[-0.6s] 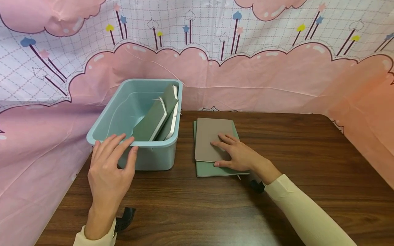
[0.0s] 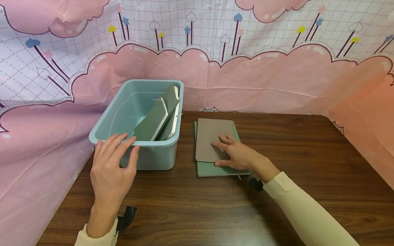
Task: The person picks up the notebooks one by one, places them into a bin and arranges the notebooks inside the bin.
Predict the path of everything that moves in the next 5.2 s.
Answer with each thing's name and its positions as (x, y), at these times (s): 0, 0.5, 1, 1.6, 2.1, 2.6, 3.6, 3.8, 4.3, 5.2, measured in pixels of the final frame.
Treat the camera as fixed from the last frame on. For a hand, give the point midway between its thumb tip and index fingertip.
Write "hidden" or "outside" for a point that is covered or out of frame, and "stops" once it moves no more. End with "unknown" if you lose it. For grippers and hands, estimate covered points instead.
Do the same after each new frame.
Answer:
small gray-brown notebook: (216, 140) (216, 140) (217, 139) (217, 140) (216, 138) (216, 135) (215, 133) (215, 131) (216, 122) (220, 108)
right hand: (216, 152) (216, 152) (220, 152) (222, 151) (226, 146) (225, 142) (225, 144) (226, 137) (230, 121) (236, 105)

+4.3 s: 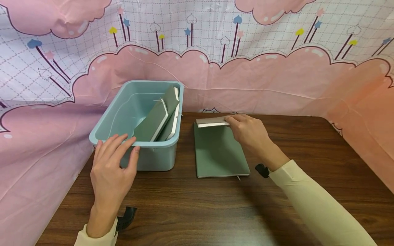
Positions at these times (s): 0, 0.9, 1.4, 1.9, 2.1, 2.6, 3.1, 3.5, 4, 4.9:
small gray-brown notebook: (216, 122) (221, 109) (223, 98) (221, 88) (220, 86) (217, 82) (214, 81) (205, 82) (185, 87) (162, 107)
right hand: (230, 121) (236, 106) (238, 94) (237, 85) (238, 82) (235, 78) (232, 75) (225, 73) (205, 78) (184, 94)

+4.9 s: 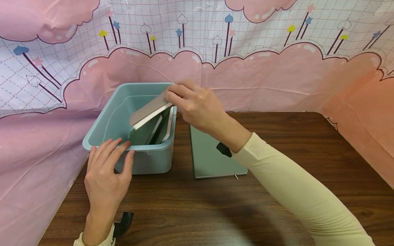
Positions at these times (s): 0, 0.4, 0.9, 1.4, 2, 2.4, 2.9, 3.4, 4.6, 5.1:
small gray-brown notebook: (154, 109) (156, 116) (151, 124) (142, 129) stops
right hand: (176, 95) (178, 102) (175, 102) (176, 108) (181, 111) (186, 114) (192, 118) (200, 123) (217, 139) (217, 149)

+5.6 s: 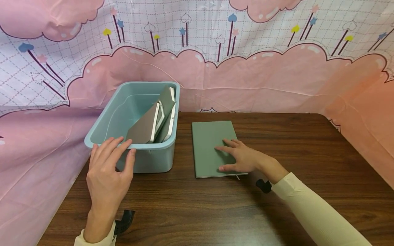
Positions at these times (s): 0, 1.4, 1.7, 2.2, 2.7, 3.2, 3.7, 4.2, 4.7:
right hand: (220, 157) (221, 162) (219, 163) (219, 165) (215, 165) (215, 169) (214, 172) (213, 168) (213, 159)

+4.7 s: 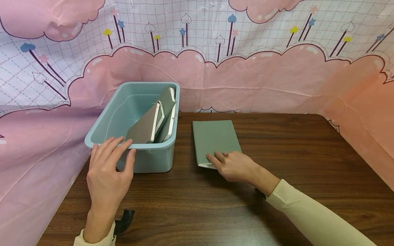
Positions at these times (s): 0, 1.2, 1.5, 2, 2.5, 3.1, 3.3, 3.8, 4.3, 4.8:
large green notebook: (218, 143) (222, 132) (224, 128) (225, 120) (226, 114) (225, 111) (226, 109) (225, 105) (225, 98) (222, 91)
right hand: (214, 158) (227, 147) (228, 139) (233, 127) (232, 121) (233, 119) (234, 115) (232, 112) (233, 103) (230, 97)

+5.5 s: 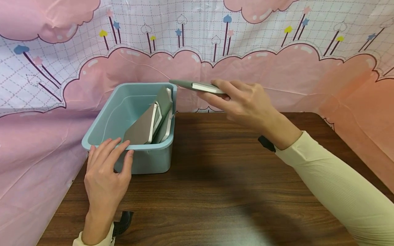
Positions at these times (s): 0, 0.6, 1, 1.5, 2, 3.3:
large green notebook: (203, 87) (184, 90) (174, 95) (170, 100) (164, 106) (144, 117)
right hand: (213, 93) (193, 96) (173, 105) (163, 116) (168, 111) unknown

